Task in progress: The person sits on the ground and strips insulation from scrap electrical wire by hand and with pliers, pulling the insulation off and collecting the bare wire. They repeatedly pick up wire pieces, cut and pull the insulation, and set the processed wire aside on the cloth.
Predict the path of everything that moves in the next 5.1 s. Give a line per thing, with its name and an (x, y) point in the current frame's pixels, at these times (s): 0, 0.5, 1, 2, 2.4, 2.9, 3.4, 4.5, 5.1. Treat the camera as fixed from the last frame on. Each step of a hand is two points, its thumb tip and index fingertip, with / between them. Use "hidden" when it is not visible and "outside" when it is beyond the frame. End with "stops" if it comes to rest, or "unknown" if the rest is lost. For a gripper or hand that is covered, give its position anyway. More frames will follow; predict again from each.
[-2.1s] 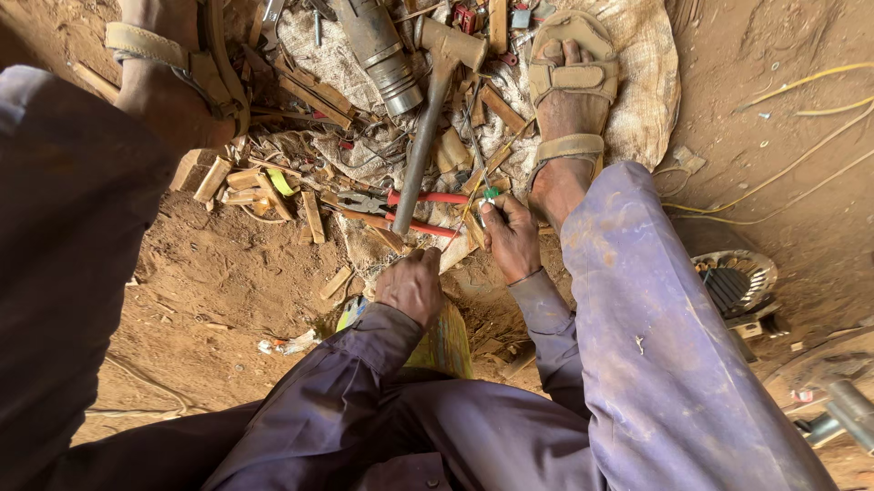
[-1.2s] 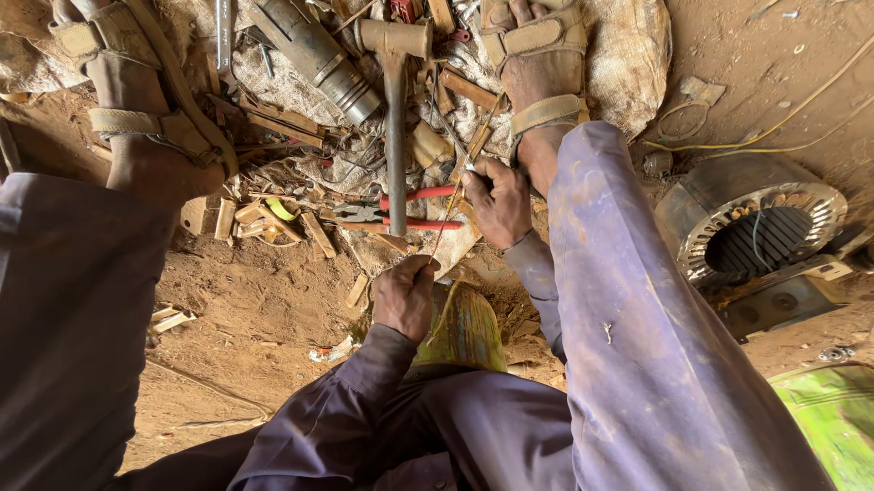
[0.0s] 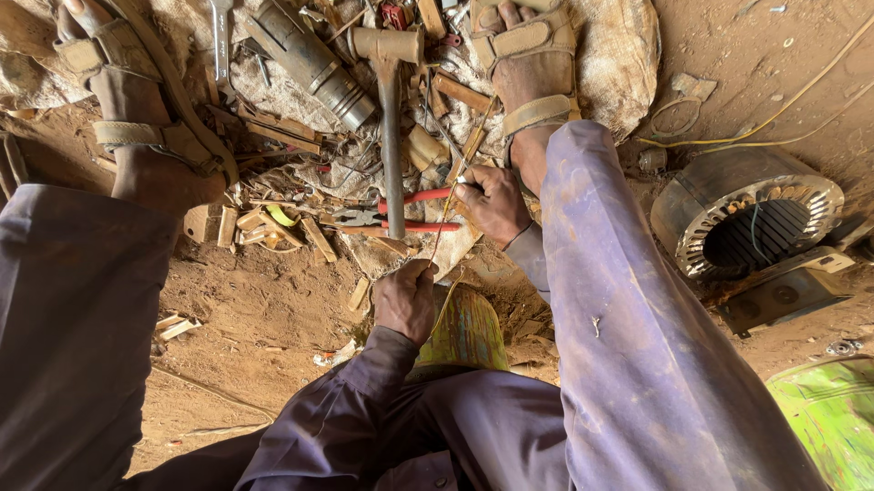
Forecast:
small metal blade: (462, 180) (456, 189) (451, 195) (444, 204) (419, 234) (448, 204) stops
right hand: (455, 185)/(467, 196) (447, 194)/(461, 207) (439, 197)/(450, 208) (441, 209)/(444, 217) (421, 239)/(425, 245) (448, 212)/(452, 223) (441, 208)/(451, 215) (443, 208)/(459, 218) (445, 214)/(450, 220)

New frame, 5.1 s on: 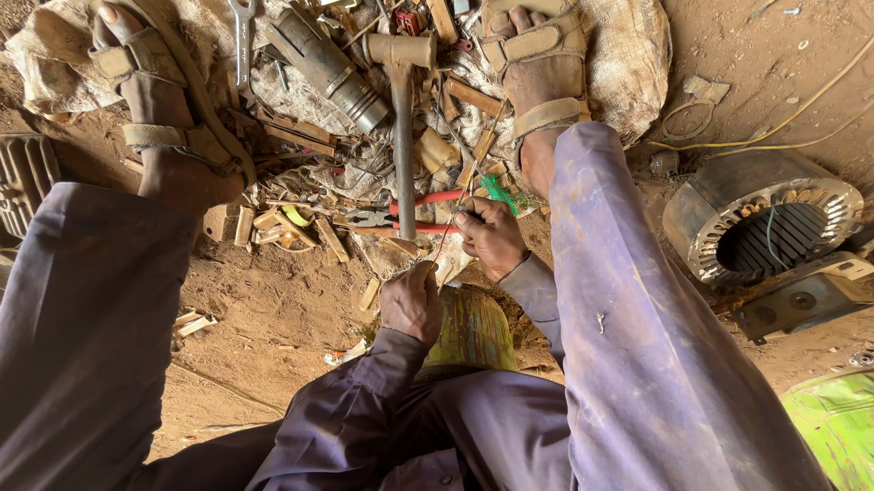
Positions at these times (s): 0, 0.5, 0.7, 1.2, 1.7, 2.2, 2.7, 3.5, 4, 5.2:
yellow insulated copper wire piece: (445, 235) (441, 237) (442, 238) (440, 235) (436, 241) (427, 233) (418, 209) (433, 169) (437, 197) (451, 157)
small metal blade: (462, 206) (456, 205) (458, 209) (465, 218) (445, 221) hidden hidden hidden hidden hidden
left hand: (428, 265)/(435, 273) (430, 288)/(429, 274) (432, 282)/(429, 272) (426, 266)/(432, 264) (425, 271)/(439, 270) (407, 251)/(420, 256) (390, 235)/(401, 244) (394, 119)/(393, 124) (386, 217)/(381, 223) (437, 179)/(424, 185)
right hand: (455, 216)/(460, 222) (452, 213)/(456, 222) (455, 214)/(458, 222) (465, 221)/(468, 227) (455, 214)/(451, 227) (444, 222)/(449, 226) (444, 196)/(430, 192) (472, 178)/(472, 182) (457, 189)/(462, 195) (429, 204)/(454, 185)

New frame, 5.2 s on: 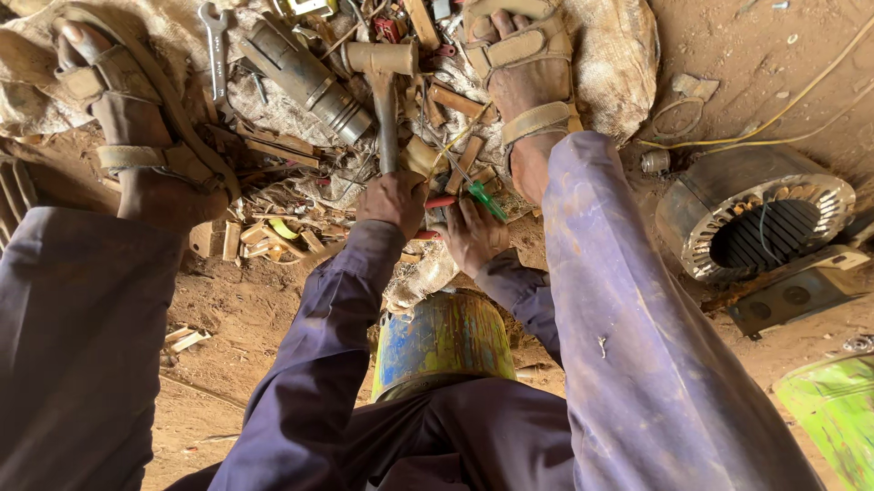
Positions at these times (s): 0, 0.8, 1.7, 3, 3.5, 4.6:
yellow insulated copper wire piece: (440, 161) (449, 179) (454, 187) (453, 200) stops
small metal blade: hidden (457, 162) (462, 167) (463, 174) (458, 172) (461, 184)
left hand: (426, 184)/(413, 190) (433, 200)/(429, 200) (445, 217)/(438, 222) (439, 240)/(433, 238) stops
right hand: (419, 211)/(444, 191) (455, 166)/(462, 169) (460, 176)/(472, 180) (460, 180)/(469, 182) (454, 178)/(469, 181) (458, 191)/(466, 188)

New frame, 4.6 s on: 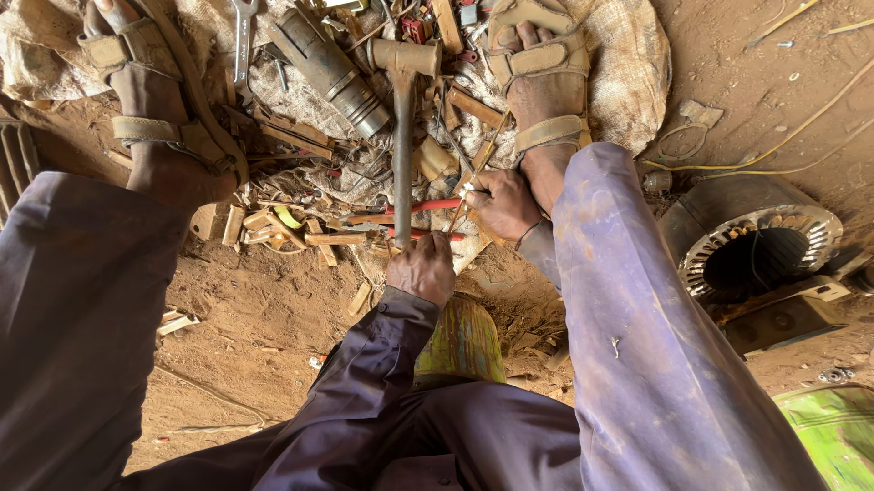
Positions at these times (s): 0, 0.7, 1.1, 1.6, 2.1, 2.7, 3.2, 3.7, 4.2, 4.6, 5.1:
yellow insulated copper wire piece: (459, 205) (448, 208) (451, 205) (441, 170) (423, 144) (397, 105) (408, 97) (406, 99) (419, 121) (473, 160) (431, 118)
small metal blade: (467, 188) hidden hidden hidden (468, 201) (468, 205) (466, 208) hidden hidden hidden hidden
left hand: (439, 246)/(435, 240) (434, 231)/(427, 243) (442, 228)/(429, 244) (420, 110)/(412, 117) (393, 141)/(389, 148) (319, 106)/(325, 82) (309, 103)/(319, 91) (327, 128)/(327, 113) (460, 161)/(474, 146) (472, 180)/(459, 187) (416, 155)/(417, 168)
right hand: (464, 195)/(471, 193) (473, 202)/(473, 199) (457, 201)/(446, 206) (478, 199)/(476, 207) (471, 172)/(470, 177) (485, 179)/(482, 195) (480, 187)/(470, 199) (477, 195)/(468, 204) (466, 196)/(459, 207) (450, 217)/(447, 214) (457, 221)/(450, 216)

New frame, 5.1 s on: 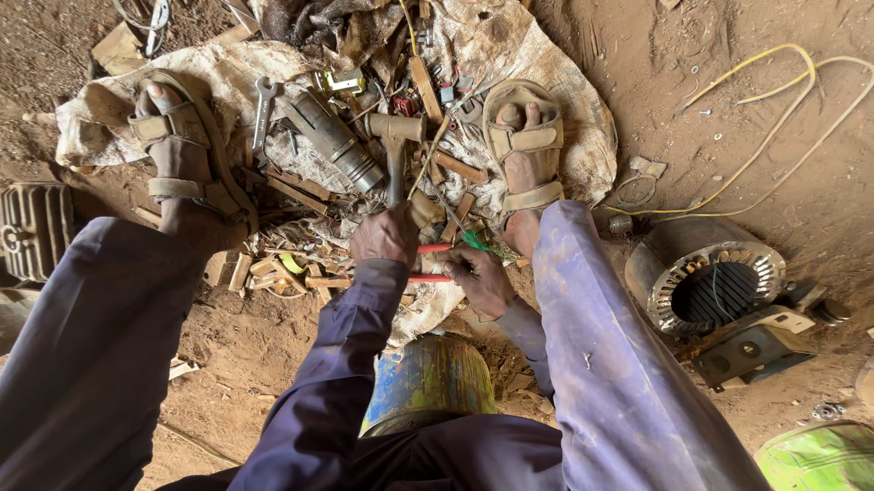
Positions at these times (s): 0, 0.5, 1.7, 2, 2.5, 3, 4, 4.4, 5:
yellow insulated copper wire piece: (421, 175) (422, 209) (440, 179) (422, 195) (465, 372) (567, 442) (557, 446) (564, 485) (535, 456)
small metal blade: hidden hidden (538, 312) outside (582, 461) outside (493, 474) outside outside
left hand: (407, 206)/(409, 218) (420, 227)/(412, 242) (416, 205)/(422, 203) (406, 223)/(417, 223) (429, 420)/(455, 427) (458, 445)/(488, 435) outside outside outside
right hand: (445, 264)/(439, 259) (475, 251)/(479, 243) (556, 281)/(558, 267) (872, 335)/outside (594, 490)/(573, 459) outside/(491, 489) (503, 481)/(493, 471) outside outside

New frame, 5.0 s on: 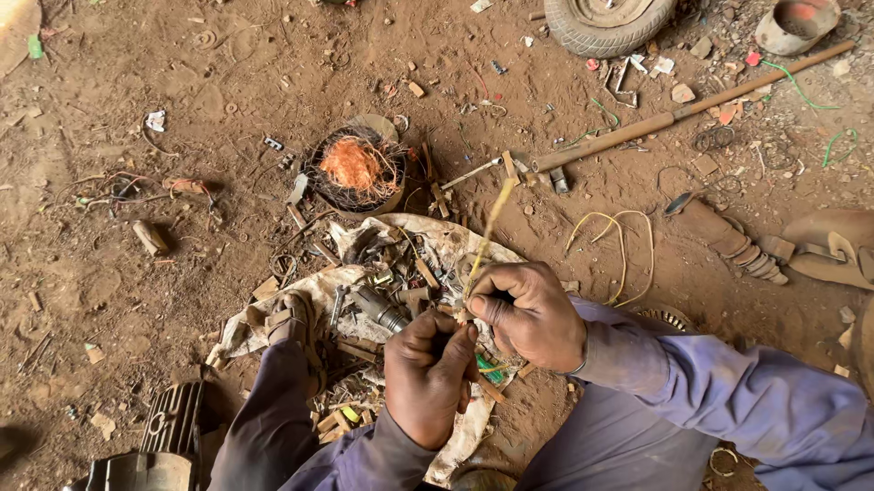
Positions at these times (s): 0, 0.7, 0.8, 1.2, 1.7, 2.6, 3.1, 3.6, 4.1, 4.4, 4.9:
yellow insulated copper wire piece: (477, 267) (484, 272) (481, 272) (482, 270) (454, 265) (434, 281) (451, 322) (471, 318) (453, 336) (478, 325) (476, 296)
small metal blade: (466, 308) (471, 305) (469, 306) (471, 304) (536, 222) hidden hidden hidden hidden hidden hidden
left hand: (471, 330)/(473, 344) (462, 327)/(466, 334) (462, 329)/(466, 334) (470, 326)/(471, 337) (431, 316)/(438, 327) (436, 313)/(443, 316) (446, 312)/(445, 311) (446, 325)/(452, 345) (450, 328)/(466, 312) (452, 320)/(460, 336) (466, 333)/(471, 330)
right hand: (471, 301)/(479, 316) (480, 291)/(487, 305) (478, 298)/(480, 308) (476, 294)/(477, 304) (555, 217)/(552, 226) (540, 243)/(533, 250) (465, 342)/(490, 326) (481, 279)/(486, 278) (498, 332)/(500, 325) (477, 331)/(486, 310) (477, 278)/(494, 299)

